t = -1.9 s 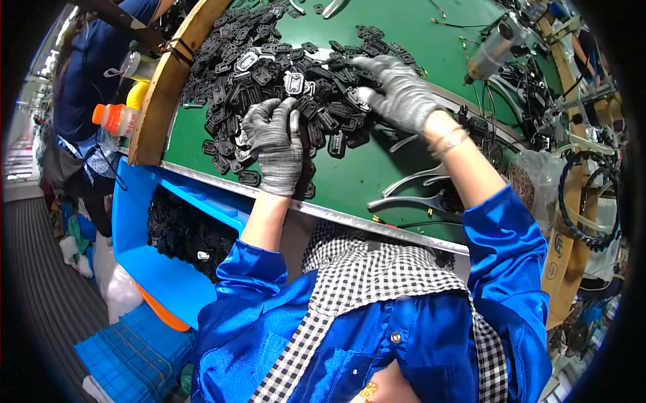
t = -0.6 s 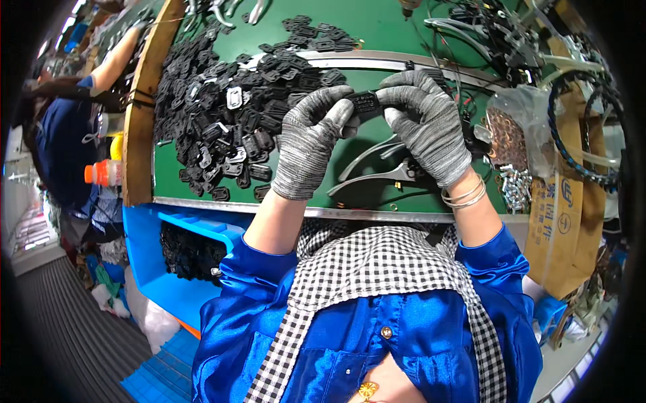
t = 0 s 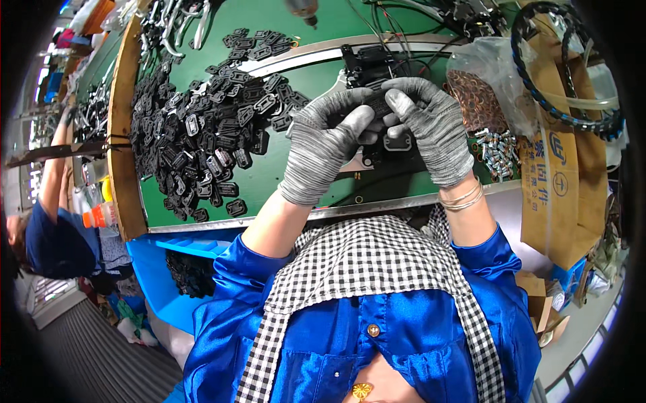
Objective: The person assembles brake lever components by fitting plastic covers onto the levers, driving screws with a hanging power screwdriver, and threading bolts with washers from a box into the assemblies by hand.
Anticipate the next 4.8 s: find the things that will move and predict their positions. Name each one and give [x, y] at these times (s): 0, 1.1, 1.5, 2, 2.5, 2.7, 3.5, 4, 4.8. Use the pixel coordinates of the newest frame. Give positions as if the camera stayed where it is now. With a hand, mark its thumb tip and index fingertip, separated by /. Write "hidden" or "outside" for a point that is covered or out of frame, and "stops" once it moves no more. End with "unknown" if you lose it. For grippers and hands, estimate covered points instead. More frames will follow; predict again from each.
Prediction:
black plastic reservoir cover: [376, 101] [443, 101] [439, 103] [436, 102] [436, 108] hidden hidden hidden hidden
black plastic reservoir cover: hidden hidden hidden hidden hidden hidden [227, 120] [261, 127] [371, 120]
left hand: [370, 110]/[370, 97] [366, 137]/[364, 119] [361, 139]/[359, 123] [364, 139]/[364, 123] [357, 139]/[358, 119] [301, 150]/[295, 135] [239, 130]/[226, 124] [263, 138]/[251, 126] [354, 121]/[365, 116]
right hand: [391, 95]/[385, 90] [455, 105]/[459, 95] [445, 100]/[450, 93] [444, 99]/[446, 94] [451, 95]/[447, 82] [345, 79]/[345, 68] [308, 84]/[296, 76] [330, 104]/[318, 96] [381, 106]/[381, 103]

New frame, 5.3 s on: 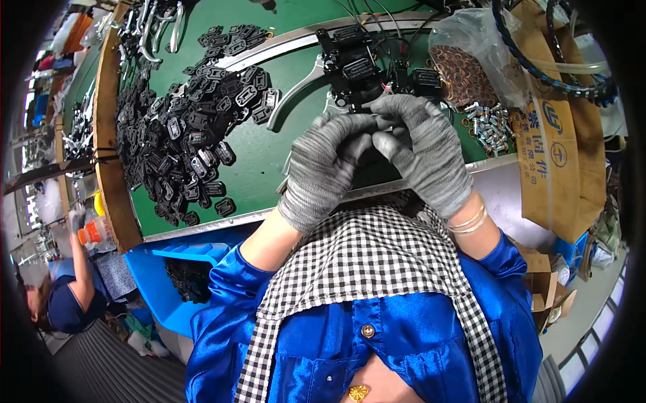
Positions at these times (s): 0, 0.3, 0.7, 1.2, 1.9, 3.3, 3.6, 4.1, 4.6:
black plastic reservoir cover: [382, 125] [377, 123] [372, 121] [390, 115] [396, 128] hidden [426, 129] [424, 125] [427, 131]
gold hanging power screwdriver with screw feeder: hidden hidden hidden hidden outside [434, 58] [468, 55] [456, 63] [445, 58]
black and silver brake lever assembly: [367, 141] [367, 141] [376, 136] [382, 124] [390, 135] [403, 136] [420, 128] stops
left hand: [366, 139]/[372, 120] [360, 143]/[349, 117] [373, 138]/[363, 104] [392, 138]/[371, 102] [391, 145]/[385, 105] [404, 123]/[387, 96] [425, 127]/[408, 103] [423, 130]/[404, 96] [422, 123]/[407, 97]
right hand: [381, 134]/[380, 103] [411, 144]/[400, 112] [389, 115]/[393, 105] [481, 19]/[498, 9] unknown

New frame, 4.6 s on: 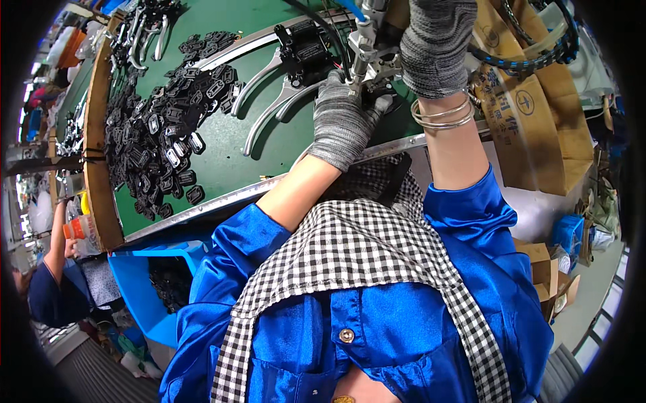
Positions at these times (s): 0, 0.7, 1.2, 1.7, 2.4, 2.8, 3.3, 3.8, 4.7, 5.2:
black plastic reservoir cover: hidden hidden [360, 77] [357, 79] hidden hidden hidden [392, 71] hidden hidden
gold hanging power screwdriver with screw feeder: [386, 22] outside [384, 6] [382, 7] [372, 1] [386, 1] [376, 4] outside outside outside
black and silver brake lever assembly: [301, 98] [361, 69] [351, 86] [350, 86] [359, 80] [359, 79] [359, 77] [376, 75] [393, 89] [393, 89]
black and silver brake lever assembly: [307, 60] [307, 60] [307, 60] [307, 60] [307, 60] [307, 60] [307, 60] [307, 60] [318, 64] [331, 65]
left hand: [384, 100]/[366, 77] [369, 77]/[353, 59] [364, 90]/[349, 73] [366, 90]/[352, 72] [375, 92]/[349, 59] [375, 91]/[357, 66] [375, 90]/[355, 64] [377, 76]/[360, 51] [338, 75]/[320, 59] [346, 72]/[329, 58]

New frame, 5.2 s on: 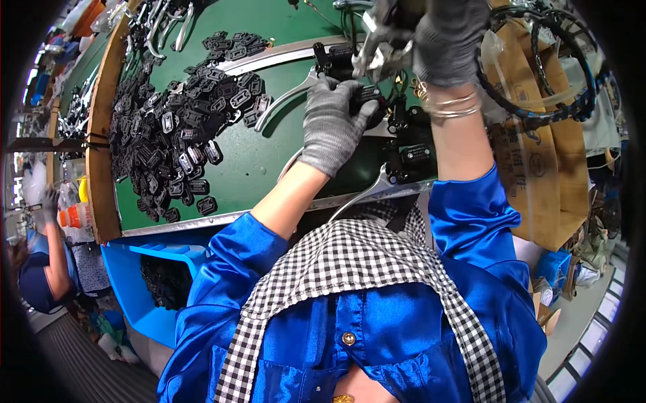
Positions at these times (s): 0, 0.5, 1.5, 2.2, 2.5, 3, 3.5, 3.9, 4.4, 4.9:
black plastic reservoir cover: hidden hidden [433, 125] [433, 125] [433, 125] [433, 125] [433, 125] [433, 125] [433, 125] [416, 125]
gold hanging power screwdriver with screw feeder: [399, 20] [390, 20] outside outside outside outside outside outside [451, 14] hidden
black and silver brake lever assembly: [365, 100] [368, 101] [380, 104] stops
black and silver brake lever assembly: [332, 60] [332, 60] [336, 58] [349, 67] [349, 69] [356, 70] [356, 72] [358, 73] [346, 68] [331, 69]
left hand: [372, 104]/[357, 86] [377, 108]/[359, 84] [341, 62]/[320, 38] [357, 75]/[341, 58] [356, 74]/[341, 60] [365, 80]/[350, 62] [361, 78]/[350, 67] [364, 81]/[344, 55] [351, 86]/[322, 50] [322, 114]/[310, 106]

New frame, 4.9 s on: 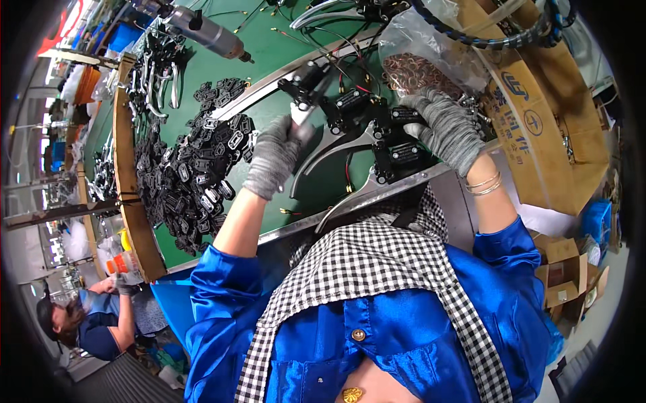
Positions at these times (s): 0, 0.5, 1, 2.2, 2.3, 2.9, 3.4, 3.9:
black plastic reservoir cover: [406, 114] [370, 111] hidden hidden hidden hidden hidden hidden
black plastic reservoir cover: [404, 152] [404, 152] [377, 152] hidden hidden hidden hidden hidden
black and silver brake lever assembly: [394, 163] [394, 163] [372, 165] [349, 212] [323, 205] [329, 193] [329, 197] [332, 199]
black and silver brake lever assembly: [389, 124] [358, 122] [338, 119] [296, 153] [305, 140] [319, 135] [324, 146] [327, 146]
black and silver brake lever assembly: [345, 111] [319, 95] [319, 113] [277, 153] [287, 144] [324, 135] [327, 138] [327, 140]
black and silver brake lever assembly: [307, 88] [282, 86] [299, 106] [227, 157] [218, 169] [241, 148] [252, 149] [255, 150]
left hand: [311, 131]/[300, 127] [302, 144]/[299, 128] [320, 162]/[314, 143] [298, 193]/[309, 178] [297, 184]/[304, 165] [308, 174]/[314, 154] [319, 180]/[319, 159] [320, 184]/[318, 160]
right hand: [412, 128]/[406, 102] [378, 125]/[375, 99] [391, 156]/[389, 135] [376, 170]/[372, 151] [407, 179]/[401, 148] [569, 138]/[570, 130] [544, 167]/[545, 152] [550, 153]/[544, 149]

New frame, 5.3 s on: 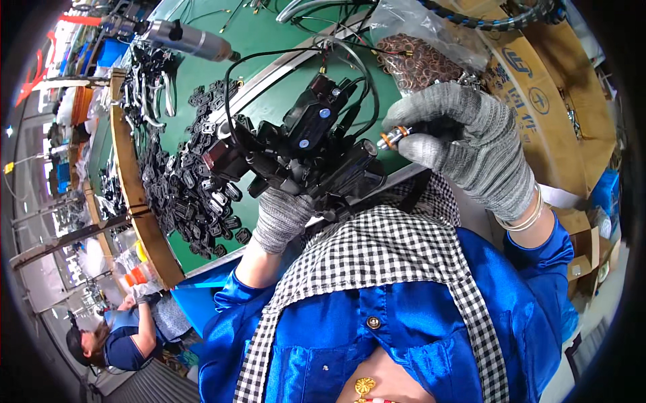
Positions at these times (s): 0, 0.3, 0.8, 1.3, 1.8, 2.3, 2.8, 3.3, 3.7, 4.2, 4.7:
black and silver brake lever assembly: [348, 178] [355, 176] [360, 179] [358, 175] [319, 166] [326, 161] [324, 167] [354, 158] [313, 203] [298, 238] [305, 241]
black and silver brake lever assembly: [325, 109] [330, 114] [336, 114] [334, 114] [299, 106] [297, 103] [294, 111] [316, 108] [268, 148] [259, 179] [267, 187]
black and silver brake lever assembly: [298, 146] [307, 149] [313, 151] [314, 146] [307, 129] [321, 113] [320, 123] [346, 103] [310, 124] [308, 151] [317, 152]
black and silver brake lever assembly: [237, 156] [245, 148] [250, 142] [255, 143] [236, 146] [236, 147] [243, 142] [248, 146] [215, 176] [208, 208] [213, 216]
silver bolt with copper washers: [394, 136] [387, 144] [396, 145] [400, 140] [361, 134] [340, 132] [342, 138] [374, 121] [321, 177] [313, 240] [328, 248]
silver bolt with copper washers: hidden hidden hidden hidden hidden hidden hidden [594, 124] [372, 66] [331, 111] [343, 109]
left hand: [318, 189]/[310, 169] [312, 190]/[307, 163] [311, 192]/[305, 165] [313, 182]/[314, 163] [299, 172]/[296, 145] [309, 160]/[308, 143] [314, 167]/[307, 152] [329, 172]/[328, 150] [300, 192]/[300, 172] [285, 204]/[291, 187] [254, 205]/[277, 189]
right hand: [407, 150]/[401, 119] [404, 158]/[392, 129] [398, 151]/[398, 130] [412, 137]/[415, 124] [411, 140]/[421, 154] [545, 127]/[551, 127] [570, 144]/[561, 126] [595, 122]/[588, 108] [397, 61]/[374, 49] [353, 110]/[336, 98] [361, 110]/[346, 87]

